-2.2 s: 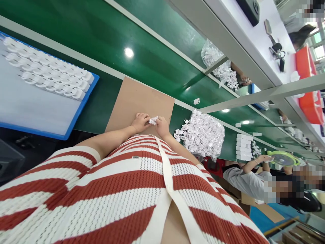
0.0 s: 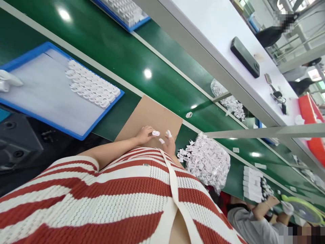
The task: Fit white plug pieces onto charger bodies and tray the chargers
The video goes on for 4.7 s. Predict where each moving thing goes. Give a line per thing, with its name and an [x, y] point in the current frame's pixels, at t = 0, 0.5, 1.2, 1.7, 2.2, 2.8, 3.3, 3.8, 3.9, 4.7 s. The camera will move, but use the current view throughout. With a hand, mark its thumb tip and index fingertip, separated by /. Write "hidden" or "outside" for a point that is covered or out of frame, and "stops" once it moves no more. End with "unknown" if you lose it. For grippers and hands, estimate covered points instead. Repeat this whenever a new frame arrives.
white charger body: [155, 134] [53, 89] hidden hidden hidden hidden hidden hidden hidden hidden
white plug piece: [157, 134] [48, 86] hidden hidden hidden hidden hidden hidden hidden hidden
white charger body: [189, 115] [189, 115] [189, 115] [187, 102] [168, 135] [165, 136] [164, 136] [164, 136] [164, 135] [37, 81]
white plug piece: hidden hidden [180, 147] [182, 147] [175, 143] [166, 137] [165, 138] [164, 137] [164, 136] [35, 83]
left hand: [156, 135]/[156, 134] [67, 89]/[60, 87] [137, 93]/[137, 84] [178, 106]/[175, 104] [162, 139]/[164, 137] [162, 140]/[163, 137] [163, 139]/[163, 137] [162, 139]/[163, 138] [162, 139]/[163, 137] [60, 95]/[47, 92]

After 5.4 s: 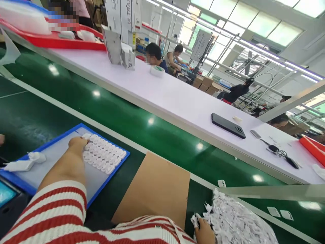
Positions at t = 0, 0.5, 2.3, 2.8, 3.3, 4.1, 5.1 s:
white charger body: [221, 184] [221, 184] [221, 184] [221, 184] [221, 184] [195, 162] [175, 203]
white plug piece: [195, 220] [196, 212] [208, 232] outside outside outside [177, 199]
right hand: [196, 226]/[198, 223] [194, 215]/[196, 213] [206, 223]/[207, 231] [212, 239]/outside unknown

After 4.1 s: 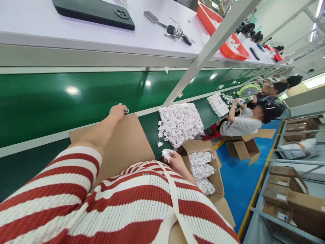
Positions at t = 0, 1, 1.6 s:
white charger body: [125, 110] [131, 153] [127, 154]
white plug piece: [167, 155] [136, 147] [132, 150]
left hand: [126, 112]/[126, 110] [136, 150]/[135, 148] [135, 152]/[135, 150]
right hand: [164, 155]/[165, 151] [140, 148]/[137, 150] [136, 151]/[133, 149]

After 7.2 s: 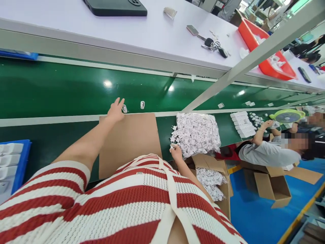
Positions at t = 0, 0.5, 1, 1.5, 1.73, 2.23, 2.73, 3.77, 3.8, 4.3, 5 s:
white charger body: [124, 108] [135, 124] [139, 142] [140, 143] [139, 143] [140, 144] [31, 179] outside outside hidden hidden
white plug piece: [173, 146] [169, 142] [152, 145] [142, 141] [141, 141] [141, 142] [18, 186] hidden hidden hidden hidden
white charger body: [142, 104] [142, 104] [142, 104] [142, 104] [142, 104] [142, 104] [142, 104] [142, 104] [142, 104] [141, 119] [140, 138]
white plug piece: hidden hidden hidden hidden hidden hidden hidden [169, 142] [168, 141] [160, 147] [151, 145]
left hand: [127, 112]/[127, 103] [137, 125]/[135, 123] [142, 145]/[140, 142] [143, 145]/[140, 144] [143, 145]/[141, 144] [143, 146]/[142, 146] [39, 177]/[21, 185] [21, 181]/outside unknown
right hand: [171, 149]/[170, 146] [168, 144]/[169, 141] [149, 145]/[150, 143] [145, 143]/[141, 143] [145, 143]/[142, 144] [144, 144]/[141, 144] [164, 147]/[169, 139] [171, 143]/[170, 141] [170, 143]/[169, 141] [159, 151]/[158, 144] [153, 149]/[150, 149]

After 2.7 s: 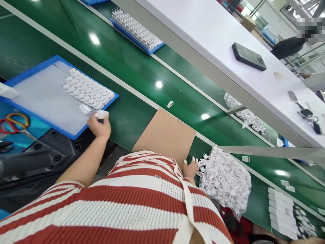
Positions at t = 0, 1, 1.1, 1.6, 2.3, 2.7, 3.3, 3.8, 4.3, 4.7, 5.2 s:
white charger body: [102, 115] [87, 109] [86, 109] hidden hidden hidden hidden hidden hidden hidden hidden
white charger body: [170, 104] [170, 104] [170, 104] [172, 122] [175, 141] [171, 143] stops
white plug piece: hidden [193, 161] [193, 159] [185, 159] [179, 151] [176, 148] [175, 143] [171, 143] stops
left hand: [109, 117]/[99, 114] [105, 112]/[91, 102] unknown
right hand: [186, 161]/[193, 158] [194, 163]/[194, 160] [194, 162]/[193, 159] [182, 162]/[185, 155] [179, 155]/[176, 153] [176, 151]/[175, 148] [175, 146]/[172, 143] [172, 146]/[169, 145] [173, 148]/[171, 147] [171, 146]/[170, 145] [172, 145]/[171, 144]

